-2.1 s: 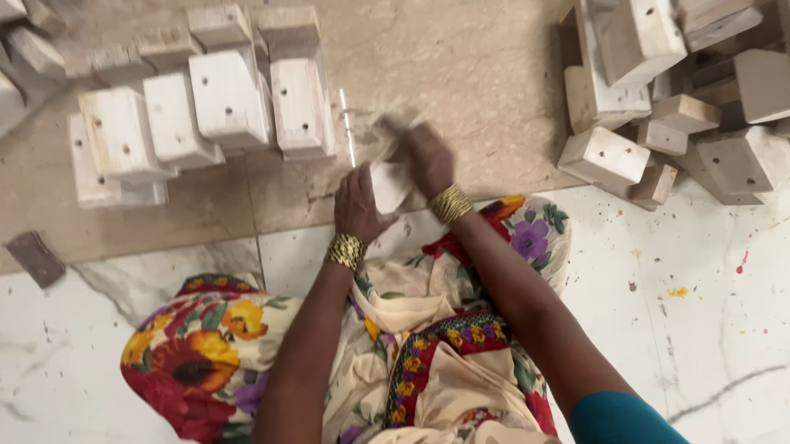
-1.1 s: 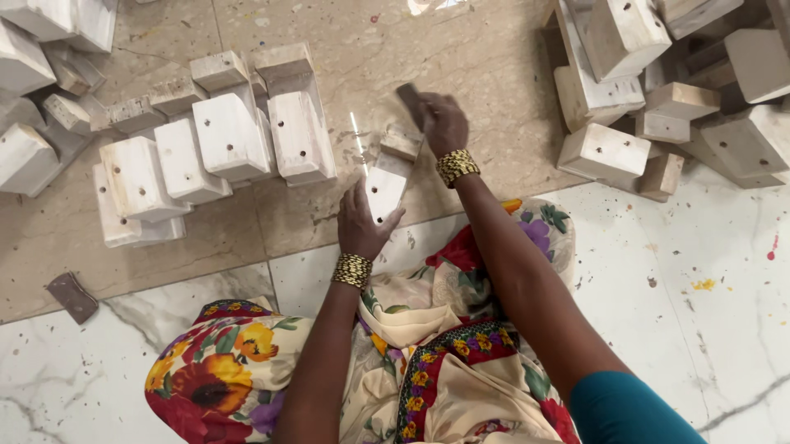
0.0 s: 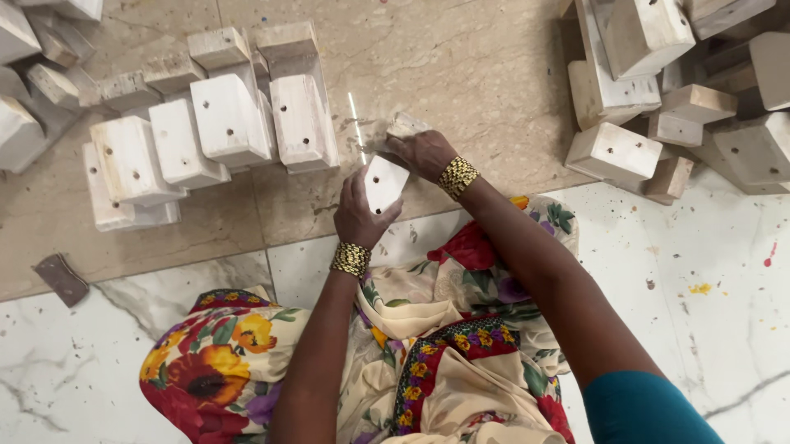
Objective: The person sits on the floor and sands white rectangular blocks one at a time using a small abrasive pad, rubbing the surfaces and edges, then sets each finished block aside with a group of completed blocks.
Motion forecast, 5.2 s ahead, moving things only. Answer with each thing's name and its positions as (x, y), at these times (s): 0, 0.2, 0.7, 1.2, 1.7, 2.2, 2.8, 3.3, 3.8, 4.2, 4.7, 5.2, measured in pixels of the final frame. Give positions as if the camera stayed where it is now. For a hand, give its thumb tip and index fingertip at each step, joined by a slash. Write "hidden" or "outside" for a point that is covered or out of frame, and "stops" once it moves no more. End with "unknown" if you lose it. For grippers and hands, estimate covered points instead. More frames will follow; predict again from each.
white wooden block assembly with two holes: (388, 171) (390, 170) (384, 177) (368, 158) (352, 157) (383, 181) (380, 174) (372, 175) (379, 171) (374, 167) (288, 113) (264, 96)
small dark brown abrasive pad: (391, 150) (437, 161) (397, 142) (413, 139) (383, 215) (441, 129) (418, 151) (367, 157) (416, 174) (408, 180) (319, 108) (317, 124)
left hand: (400, 201)/(366, 165) (398, 202)/(364, 166) (360, 189)/(360, 177) (329, 184)/(345, 172) (317, 180)/(333, 164) (374, 215)/(353, 162) (387, 196)/(351, 161) (384, 200)/(348, 162) (387, 201)/(345, 159) (384, 202)/(339, 171) (322, 152)/(280, 138) (286, 160)/(259, 158)
right hand: (398, 152)/(389, 137) (442, 159)/(436, 154) (414, 148)/(412, 143) (425, 137)/(426, 129) (395, 206)/(386, 204) (453, 128)/(455, 122) (429, 154)/(427, 158) (369, 161)/(375, 154) (429, 178)/(433, 180) (411, 176)/(408, 163) (328, 111)/(328, 108) (322, 120)/(318, 118)

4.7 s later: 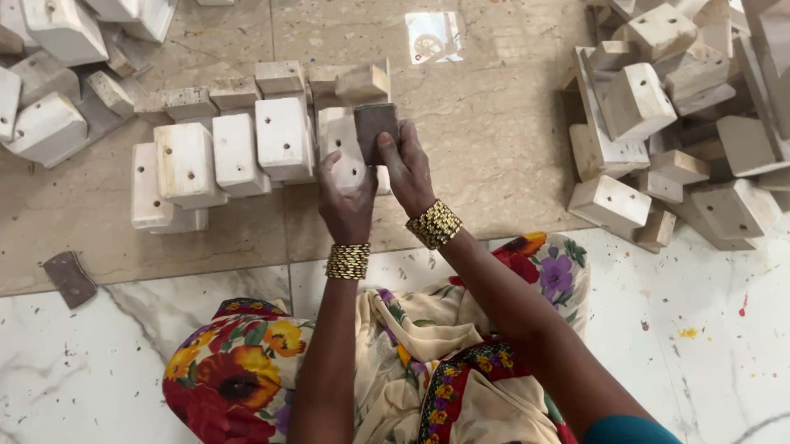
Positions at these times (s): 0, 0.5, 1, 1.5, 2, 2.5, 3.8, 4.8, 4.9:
white wooden block assembly with two holes: (347, 133) (323, 119) stops
white wooden block assembly with two holes: (620, 210) (620, 210) (620, 210) (625, 212) (462, 192) (421, 198) (423, 189) stops
small dark brown abrasive pad: (377, 132) (367, 147) (422, 153) (594, 195) (418, 195) (432, 158) (448, 181) (456, 213) (467, 186)
left hand: (373, 170)/(338, 154) (334, 176)/(305, 173) (382, 186)/(368, 175) (408, 207)/(403, 200) (417, 235)/(392, 191) (413, 233)/(386, 195) (414, 224)/(387, 191) (415, 225)/(389, 187) (420, 230)/(388, 186)
right hand: (385, 134)/(383, 133) (373, 144)/(367, 143) (428, 153)/(434, 156) (598, 191)/(605, 188) (427, 200)/(431, 192) (441, 164)/(446, 163) (458, 185)/(457, 184) (458, 195)/(456, 190) (474, 177)/(472, 168)

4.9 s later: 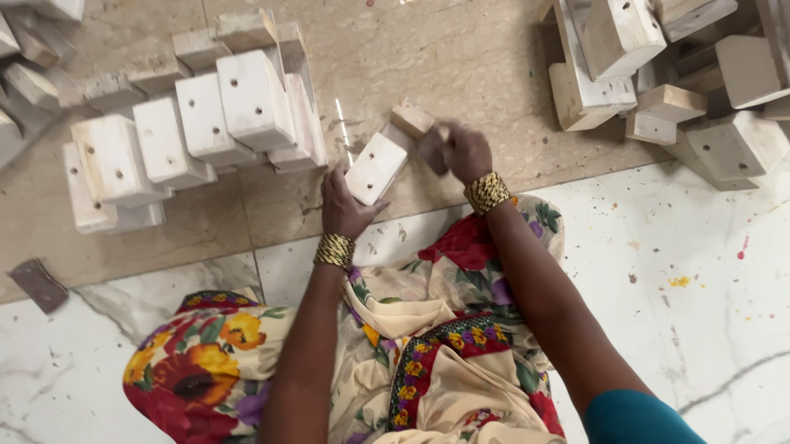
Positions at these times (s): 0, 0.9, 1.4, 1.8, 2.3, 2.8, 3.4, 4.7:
white wooden block assembly with two holes: (384, 158) (400, 143) (397, 151) (398, 152) (388, 147) (401, 188) (390, 182) (383, 179)
small dark brown abrasive pad: (433, 149) (363, 180) (426, 134) (405, 174) (395, 173) (397, 143) hidden (425, 160)
left hand: (385, 203)/(344, 160) (387, 196)/(356, 169) (391, 196)/(355, 181) (384, 191)/(355, 162) (378, 189)/(342, 159) (399, 216)/(365, 165) (391, 202)/(348, 171) (375, 201)/(346, 165)
right hand: (439, 139)/(437, 128) (364, 198)/(361, 183) (428, 138)/(427, 144) (406, 172)/(402, 174) (396, 172)/(391, 175) (400, 152)/(406, 153) (424, 178)/(429, 181) (430, 161)/(431, 164)

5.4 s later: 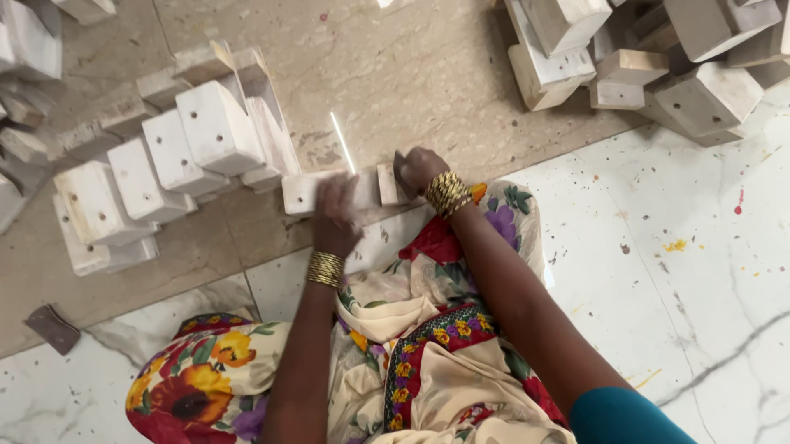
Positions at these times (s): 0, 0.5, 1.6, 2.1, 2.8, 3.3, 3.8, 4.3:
white wooden block assembly with two holes: (339, 192) (336, 192) (321, 216) (324, 205) (323, 211) (321, 210) (321, 201) (322, 202)
small dark brown abrasive pad: (401, 170) (441, 125) (314, 219) (324, 186) (296, 202) (364, 169) (373, 160) (324, 228)
left hand: (355, 211)/(355, 175) (399, 194)/(372, 171) (292, 199)/(302, 200) (268, 208)/(289, 192) (264, 210)/(283, 206) (269, 208)/(287, 209) (294, 211)/(307, 214) (284, 208)/(306, 217)
right hand: (399, 153)/(408, 162) (445, 115)/(439, 113) (318, 216)/(304, 218) (334, 178)/(336, 176) (313, 219)/(307, 209) (363, 178)/(362, 171) (376, 161)/(379, 155) (343, 227)/(334, 222)

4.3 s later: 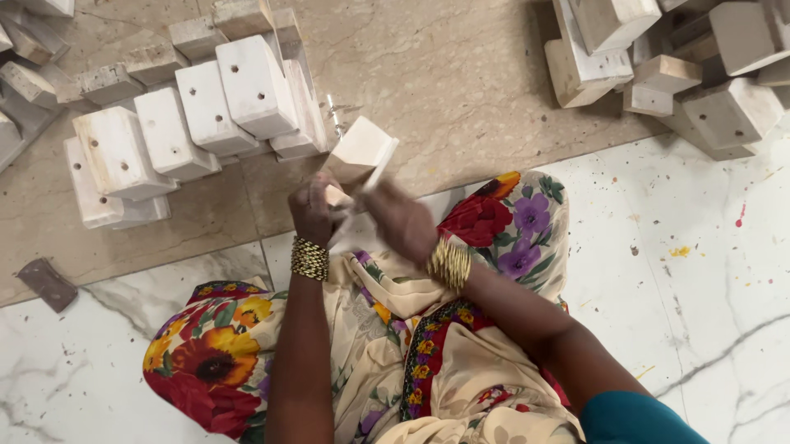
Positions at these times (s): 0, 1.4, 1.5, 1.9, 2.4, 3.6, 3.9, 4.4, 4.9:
small dark brown abrasive pad: (358, 201) (358, 223) (357, 225) (350, 230) (350, 219) (366, 180) (349, 196) (425, 137) (418, 131)
left hand: (317, 177)/(337, 189) (306, 170)/(335, 184) (311, 171)/(339, 185) (299, 170)/(335, 181) (286, 186)/(323, 166) (289, 174)/(327, 174) (300, 169)/(324, 174) (374, 193)/(349, 183) (366, 190)/(355, 184)
right hand: (378, 202)/(369, 196) (370, 231)/(353, 219) (376, 213)/(364, 207) (370, 227)/(362, 224) (355, 234)/(357, 210) (377, 188)/(373, 179) (361, 205)/(362, 195) (435, 135)/(435, 131) (422, 136)/(421, 137)

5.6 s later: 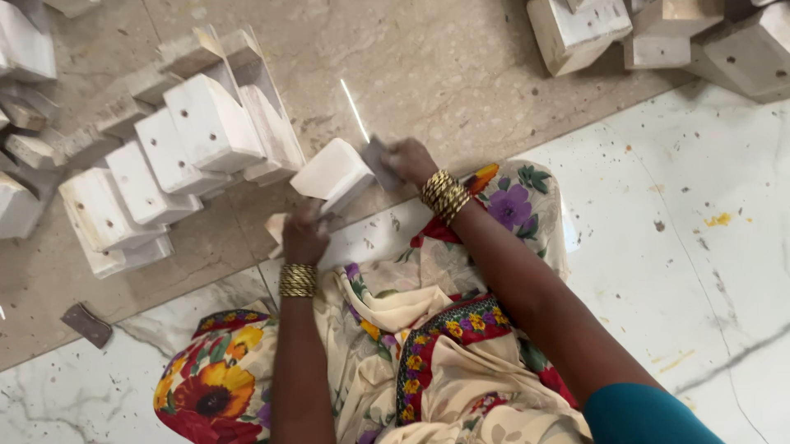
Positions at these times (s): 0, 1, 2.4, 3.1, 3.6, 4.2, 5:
white wooden block assembly with two holes: (325, 185) (329, 189) (349, 186) (352, 186) (356, 185) (362, 184) (336, 167)
small dark brown abrasive pad: (381, 162) (367, 138) (402, 141) (409, 126) (392, 126) (377, 145) (396, 143)
left hand: (331, 217)/(327, 203) (352, 206)/(339, 207) (370, 203)/(321, 172) (367, 203)/(322, 171) (333, 214)/(299, 207) (306, 188)/(306, 181) (357, 197)/(304, 172)
right hand: (383, 154)/(385, 160) (379, 138)/(381, 143) (406, 135)/(409, 134) (413, 123)/(421, 124) (399, 121)/(406, 127) (388, 201)/(376, 143) (394, 147)/(395, 126)

